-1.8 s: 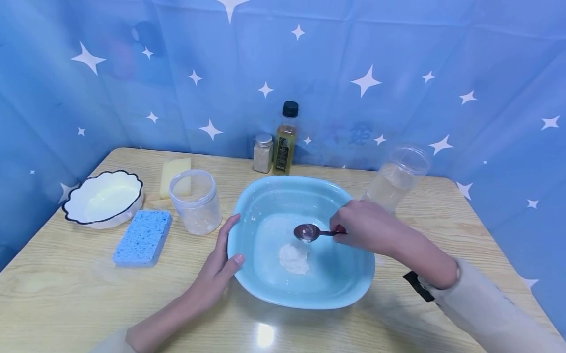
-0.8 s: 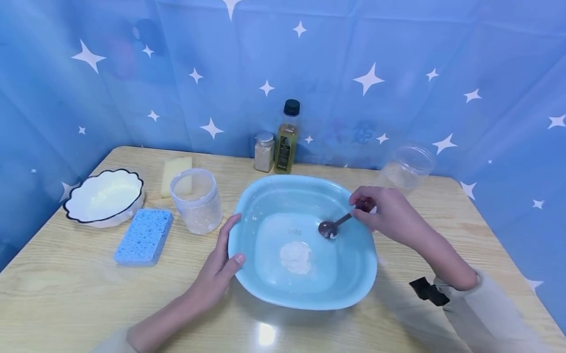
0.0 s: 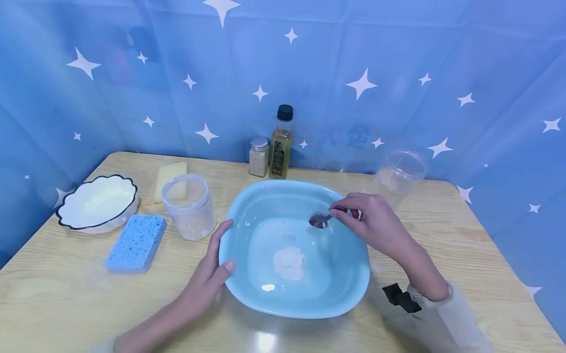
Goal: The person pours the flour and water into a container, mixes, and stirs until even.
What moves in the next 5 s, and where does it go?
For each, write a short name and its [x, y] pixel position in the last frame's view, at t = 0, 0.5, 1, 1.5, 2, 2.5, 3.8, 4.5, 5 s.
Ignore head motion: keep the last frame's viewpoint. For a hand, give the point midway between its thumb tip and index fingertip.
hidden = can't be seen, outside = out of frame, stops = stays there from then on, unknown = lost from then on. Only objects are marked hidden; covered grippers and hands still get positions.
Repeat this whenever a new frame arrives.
dark brown spoon: [329, 218] [321, 229] [316, 238] [333, 247] [311, 251] [305, 233] [315, 259] [307, 231] [309, 229]
right hand: [338, 214] [336, 222] [336, 221] [344, 226] [336, 227] [332, 224] [342, 237] [335, 223] [336, 222]

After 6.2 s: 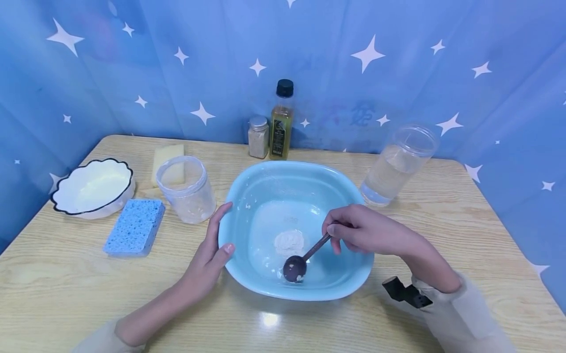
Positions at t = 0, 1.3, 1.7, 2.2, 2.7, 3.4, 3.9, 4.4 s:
dark brown spoon: [309, 255] [321, 227] [337, 241] [315, 254] [312, 231] [319, 219] [336, 226] [327, 250]
right hand: [335, 236] [346, 219] [353, 226] [339, 236] [342, 214] [343, 215] [355, 212] [352, 224]

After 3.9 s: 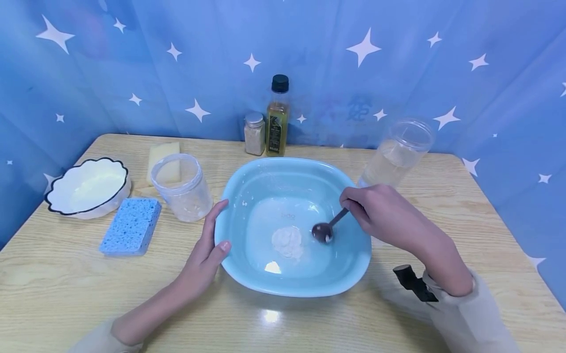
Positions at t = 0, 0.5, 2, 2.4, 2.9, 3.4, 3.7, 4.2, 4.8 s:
dark brown spoon: [333, 223] [324, 247] [336, 229] [312, 249] [308, 225] [307, 219] [315, 214] [310, 216] [312, 221]
right hand: [351, 208] [349, 220] [353, 211] [333, 229] [334, 213] [328, 210] [333, 208] stops

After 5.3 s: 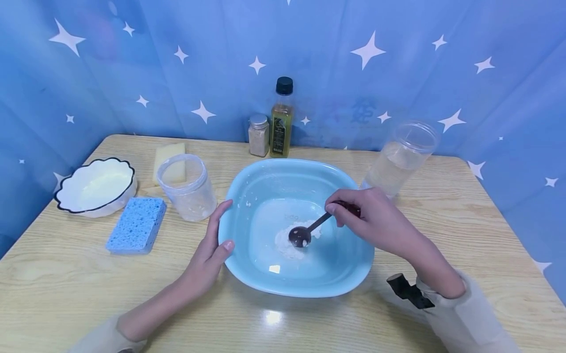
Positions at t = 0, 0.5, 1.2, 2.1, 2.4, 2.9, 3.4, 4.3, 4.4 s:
dark brown spoon: [313, 227] [308, 234] [313, 233] [333, 221] [315, 222] [300, 241] [324, 236] [310, 244] [312, 246]
right hand: [336, 211] [328, 219] [337, 216] [355, 202] [337, 210] [323, 228] [350, 219] [333, 227] [337, 229]

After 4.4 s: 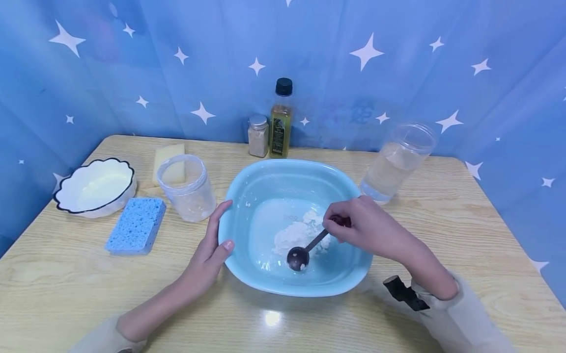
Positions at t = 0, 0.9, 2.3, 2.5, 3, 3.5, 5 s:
dark brown spoon: [311, 245] [307, 239] [316, 231] [326, 215] [300, 238] [313, 219] [307, 227]
right hand: [336, 228] [329, 222] [336, 211] [347, 199] [323, 223] [334, 203] [332, 212]

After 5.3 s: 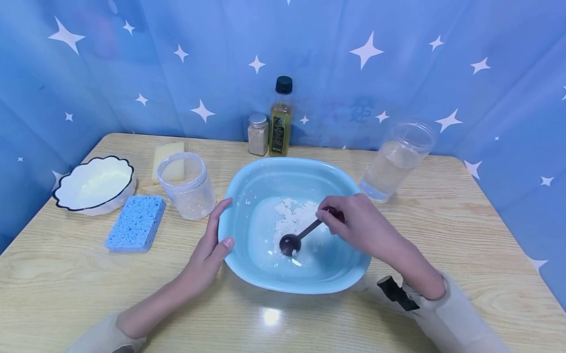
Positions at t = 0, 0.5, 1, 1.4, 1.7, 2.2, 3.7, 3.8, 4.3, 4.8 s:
dark brown spoon: [304, 233] [326, 209] [317, 215] [308, 220] [311, 206] [294, 233] [307, 220] [317, 219] [324, 231] [330, 221]
right hand: [326, 217] [348, 194] [340, 197] [328, 218] [328, 209] [318, 225] [331, 213] [339, 210] [348, 216] [351, 208]

